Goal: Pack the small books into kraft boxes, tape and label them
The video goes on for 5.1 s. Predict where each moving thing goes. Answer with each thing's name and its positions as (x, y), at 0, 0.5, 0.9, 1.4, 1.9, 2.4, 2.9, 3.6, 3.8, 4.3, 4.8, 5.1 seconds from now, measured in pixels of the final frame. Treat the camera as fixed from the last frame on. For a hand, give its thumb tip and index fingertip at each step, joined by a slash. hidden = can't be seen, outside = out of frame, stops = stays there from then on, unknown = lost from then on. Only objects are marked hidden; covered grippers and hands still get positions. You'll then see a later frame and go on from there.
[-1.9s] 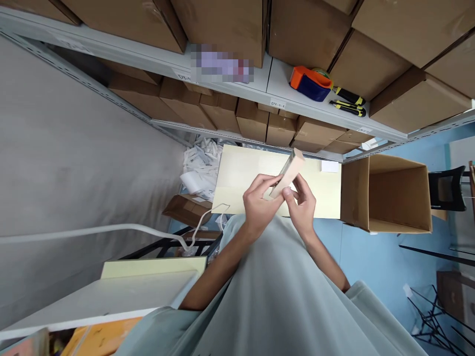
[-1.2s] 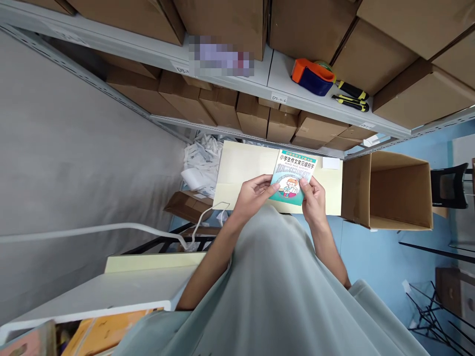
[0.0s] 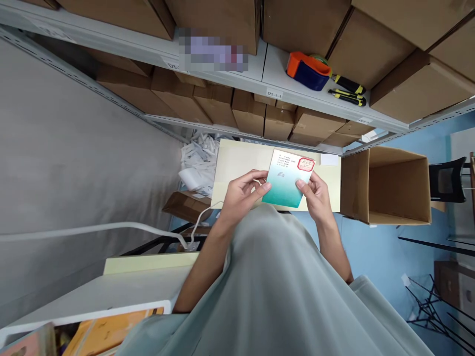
small teal and white book: (288, 179) (279, 181) (257, 169) (238, 149) (228, 151) stops
long translucent foam sheet: (225, 188) (225, 188) (225, 188) (225, 188) (225, 188) (222, 158) (258, 171) (295, 185) (291, 186) (272, 187) stops
left hand: (271, 183)/(271, 176) (263, 180)/(262, 176) (256, 179)/(254, 172) (229, 164)/(228, 153) (230, 185)/(231, 177) (230, 190)/(233, 187) (231, 191)/(232, 192) (278, 193)/(272, 184) (270, 192)/(261, 181) (267, 192)/(258, 182) (247, 183)/(243, 176) (240, 156)/(224, 149)
right hand: (297, 179)/(291, 168) (288, 189)/(288, 178) (260, 174)/(268, 170) (242, 144)/(246, 148) (231, 144)/(234, 147) (274, 168)/(281, 169) (298, 187)/(299, 188) (342, 189)/(342, 189) (339, 189)/(339, 188) (299, 186)/(309, 179) (260, 188)/(270, 178) (261, 189)/(271, 178)

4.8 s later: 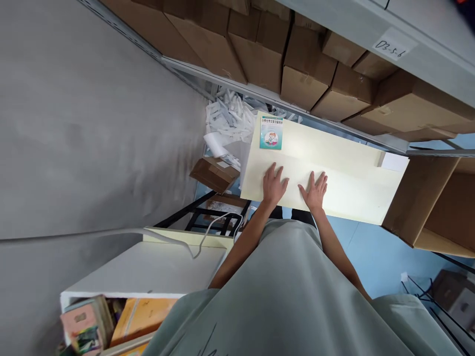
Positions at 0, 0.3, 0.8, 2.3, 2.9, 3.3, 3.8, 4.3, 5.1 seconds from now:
small teal and white book: (272, 133) (272, 131) (291, 132) (367, 201) (369, 201) (374, 201) (360, 195) (364, 195) (377, 199)
long translucent foam sheet: (304, 185) (304, 185) (304, 185) (304, 185) (304, 185) (306, 185) (295, 182) (299, 181) (304, 181)
left hand: (287, 177)/(283, 165) (285, 140)/(265, 126) (296, 135)/(281, 119) (365, 200)/(365, 194) (364, 202)/(366, 196) (368, 201)/(372, 195) (356, 191)/(353, 196) (358, 192)/(357, 197) outside
right hand: (300, 184)/(312, 172) (299, 184)/(313, 172) (298, 182)/(310, 171) (380, 204)/(377, 205) (380, 205)/(379, 207) (387, 206)/(383, 207) (368, 198)/(367, 195) (369, 198)/(369, 194) outside

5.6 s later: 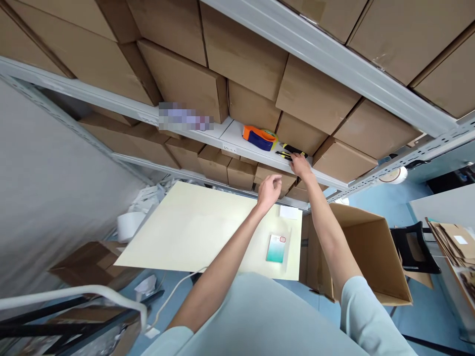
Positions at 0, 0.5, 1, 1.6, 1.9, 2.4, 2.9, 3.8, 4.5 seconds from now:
long translucent foam sheet: (212, 245) (212, 245) (212, 245) (210, 249) (208, 250) (204, 252) (199, 252) (192, 252) (188, 248)
black and yellow utility knife: (289, 156) (290, 212) (276, 242) (271, 237) (270, 237) (269, 243) (268, 261) (278, 269) (292, 157)
left hand: (279, 182)/(282, 178) (263, 222)/(267, 220) (264, 233)/(265, 236) (265, 231)/(264, 232) (265, 232)/(264, 232) (265, 232)/(263, 233) (265, 231)/(263, 232) (269, 226)/(267, 232) (294, 178)/(294, 174)
right hand: (292, 162)/(289, 155) (289, 217)/(290, 209) (273, 247)/(276, 238) (270, 242)/(272, 231) (269, 241)/(272, 230) (269, 249)/(270, 238) (270, 272)/(268, 258) (277, 274)/(278, 261) (295, 163)/(292, 157)

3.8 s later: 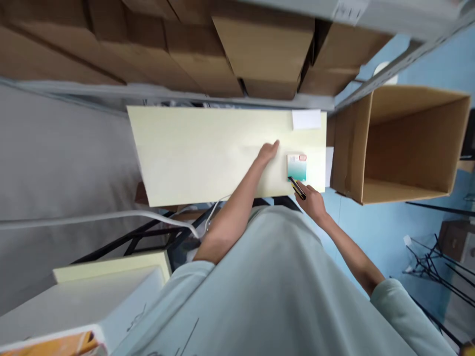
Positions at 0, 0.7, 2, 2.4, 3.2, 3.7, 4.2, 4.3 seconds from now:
small teal and white book: (297, 167) (297, 167) (298, 167) (297, 165) (289, 168) (245, 169) (113, 155) (88, 151)
small translucent foam piece: (312, 168) (312, 168) (309, 164) (297, 162) (289, 166) (240, 172) (110, 155) (84, 152)
black and yellow utility knife: (298, 189) outside hidden hidden outside stops
left hand: (279, 142)/(278, 150) (313, 7)/outside (288, 174)/(290, 169) (286, 168)/(285, 170) (280, 169)/(280, 164) (216, 165)/(228, 170) (89, 170)/(136, 167) (91, 174)/(128, 173)
right hand: (297, 193)/(297, 180) outside (311, 169)/(310, 172) (287, 174)/(286, 173) (288, 169)/(295, 168) (243, 164)/(251, 150) (126, 174)/(164, 153) (84, 180)/(139, 159)

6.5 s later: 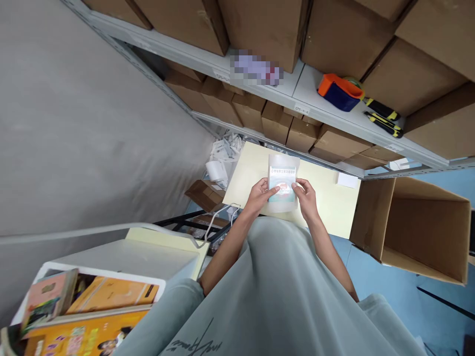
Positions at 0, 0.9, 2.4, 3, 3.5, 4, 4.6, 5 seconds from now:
small teal and white book: (282, 184) (250, 164) (251, 159) stops
small translucent foam piece: (283, 183) (248, 159) (240, 160) stops
small kraft box: hidden hidden hidden outside hidden hidden outside (298, 221)
left hand: (280, 187)/(276, 182) (248, 162)/(246, 156) outside outside outside outside (188, 326)/(192, 301) (257, 210)/(255, 203)
right hand: (293, 184)/(294, 182) (256, 161)/(256, 163) outside outside outside outside (300, 262)/(309, 237) (339, 218)/(338, 212)

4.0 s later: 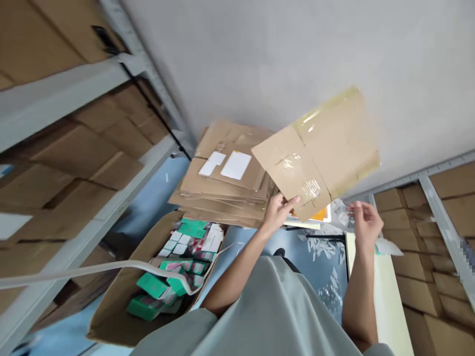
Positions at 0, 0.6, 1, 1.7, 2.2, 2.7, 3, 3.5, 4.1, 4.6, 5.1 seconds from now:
small kraft box: (319, 153) (439, 294) (470, 328) (459, 322) outside outside outside outside (463, 333) (459, 330) (450, 329)
left hand: (301, 197)/(297, 195) (389, 263)/(384, 257) (408, 278)/(405, 273) (416, 287)/(412, 284) (420, 291)/(416, 289) (428, 294)/(424, 292) (429, 296)/(424, 295) (430, 297)/(426, 295) (410, 292)/(416, 295) (408, 300)/(412, 294) (410, 293)/(407, 294)
right hand: (355, 203)/(351, 206) (453, 345)/(447, 344) outside outside outside outside outside outside (451, 355)/(446, 355) (447, 352)/(433, 346) (432, 351)/(424, 348)

